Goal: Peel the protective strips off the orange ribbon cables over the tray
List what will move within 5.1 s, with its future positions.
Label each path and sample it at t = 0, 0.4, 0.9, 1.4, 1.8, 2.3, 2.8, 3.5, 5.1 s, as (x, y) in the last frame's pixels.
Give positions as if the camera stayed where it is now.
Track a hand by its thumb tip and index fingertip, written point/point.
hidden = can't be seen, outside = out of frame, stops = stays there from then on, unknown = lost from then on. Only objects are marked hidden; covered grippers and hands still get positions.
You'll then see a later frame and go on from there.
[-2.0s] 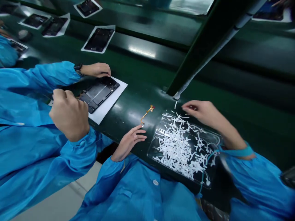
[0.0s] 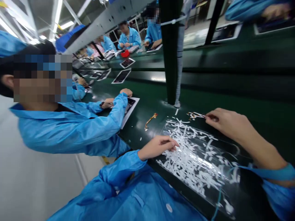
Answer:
orange ribbon cable: (203, 116) (244, 116) (248, 116) (236, 118) (234, 121) (225, 122) (228, 128) (225, 126) (206, 141)
left hand: (177, 143)/(179, 147) (245, 110)/(248, 110) (256, 120)/(257, 119) (242, 118)/(240, 121) (244, 123)/(241, 110) (238, 123)/(236, 118) (229, 129)/(234, 125) (225, 123)/(229, 124) (203, 140)/(204, 142)
right hand: (206, 119)/(206, 119) (246, 111)/(243, 110) (246, 118)/(246, 111) (237, 122)/(229, 117) (232, 119)/(231, 117) (211, 128)/(246, 96) (225, 131)/(227, 128) (224, 127)/(222, 129) (208, 140)/(203, 139)

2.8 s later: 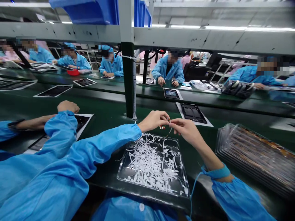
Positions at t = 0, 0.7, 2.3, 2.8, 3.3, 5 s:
orange ribbon cable: (169, 123) (167, 124) (161, 137) (158, 138) (151, 139) (162, 138)
left hand: (169, 124)/(170, 121) (167, 122)/(168, 122) (160, 137)/(160, 139) unknown
right hand: (168, 124)/(168, 124) (167, 123)/(166, 125) (162, 135)/(159, 136) (158, 142)/(156, 142) (157, 150)/(156, 148) unknown

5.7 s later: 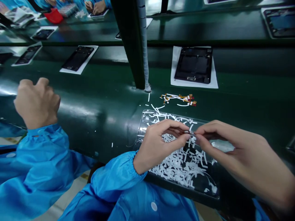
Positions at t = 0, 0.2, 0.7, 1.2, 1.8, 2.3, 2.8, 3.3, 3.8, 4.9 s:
orange ribbon cable: (192, 133) (189, 133) (181, 129) (183, 128) (179, 124) (176, 122) (172, 128) (116, 118) (100, 108) (100, 108)
left hand: (192, 137)/(191, 129) (190, 136)/(191, 128) (183, 127)/(178, 120) (182, 132)/(185, 124) (179, 126)/(175, 118) (180, 127)/(172, 112) (169, 132)/(166, 103) (104, 122)/(118, 113) (102, 133)/(106, 132) (150, 130)/(155, 131)
right hand: (196, 138)/(196, 138) (194, 137)/(195, 137) (186, 135)/(189, 137) (186, 131)/(189, 131) (183, 132)/(183, 135) (181, 136)/(178, 128) (189, 141)/(190, 139) (105, 106)/(109, 107) (150, 95)/(155, 97) (186, 103)/(186, 106)

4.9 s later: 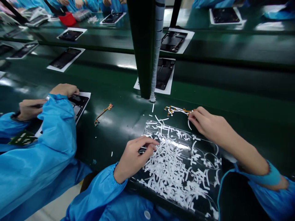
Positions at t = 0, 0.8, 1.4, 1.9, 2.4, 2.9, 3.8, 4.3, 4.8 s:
orange ribbon cable: hidden (180, 109) (178, 109) (181, 111) (185, 111) (182, 110) (185, 110) (198, 119) (181, 137)
left hand: (154, 144)/(158, 146) (149, 142)/(154, 143) (151, 144)/(157, 145) (175, 107)/(177, 106) (179, 109)/(179, 111) (178, 112)/(180, 107) (184, 107)/(184, 107) (203, 123)/(201, 119) (175, 137)/(178, 136)
right hand: (191, 119)/(190, 120) (184, 110)/(183, 112) (182, 110)/(179, 110) (188, 111)/(185, 112) (191, 112)/(188, 114) (186, 112)/(184, 114) (188, 113)/(187, 118) (201, 124)/(196, 121) (187, 139)/(186, 138)

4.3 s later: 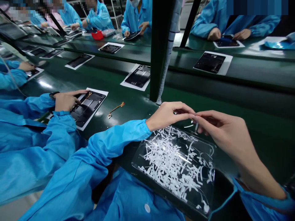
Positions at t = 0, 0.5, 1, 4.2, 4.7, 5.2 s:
orange ribbon cable: (193, 115) (177, 127) (174, 130) hidden (198, 138) (192, 146)
left hand: (196, 117)/(195, 116) (174, 126)/(176, 126) (175, 129)/(177, 129) (166, 137)/(166, 136) (176, 142)/(178, 140) (190, 151)/(191, 142)
right hand: (194, 118)/(192, 118) (183, 129)/(183, 130) (178, 134)/(176, 134) unknown

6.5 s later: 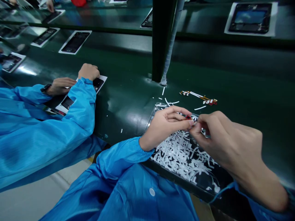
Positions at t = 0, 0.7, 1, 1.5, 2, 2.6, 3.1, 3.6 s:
orange ribbon cable: (193, 120) (192, 115) (191, 117) (165, 115) (123, 100) (126, 98) stops
orange ribbon cable: hidden hidden hidden hidden hidden hidden (206, 90) (193, 123)
left hand: (199, 124)/(191, 116) (195, 119)/(190, 109) (193, 121)/(190, 107) (166, 119)/(164, 94) (106, 110)/(106, 103) (140, 126)/(145, 123) (146, 125)/(151, 123) (178, 113)/(181, 111)
right hand: (197, 123)/(201, 127) (197, 124)/(199, 120) (201, 121)/(204, 120) (170, 118)/(165, 114) (123, 89)/(124, 89) (188, 95)/(193, 91) (201, 87)/(201, 89) (197, 109)/(196, 111)

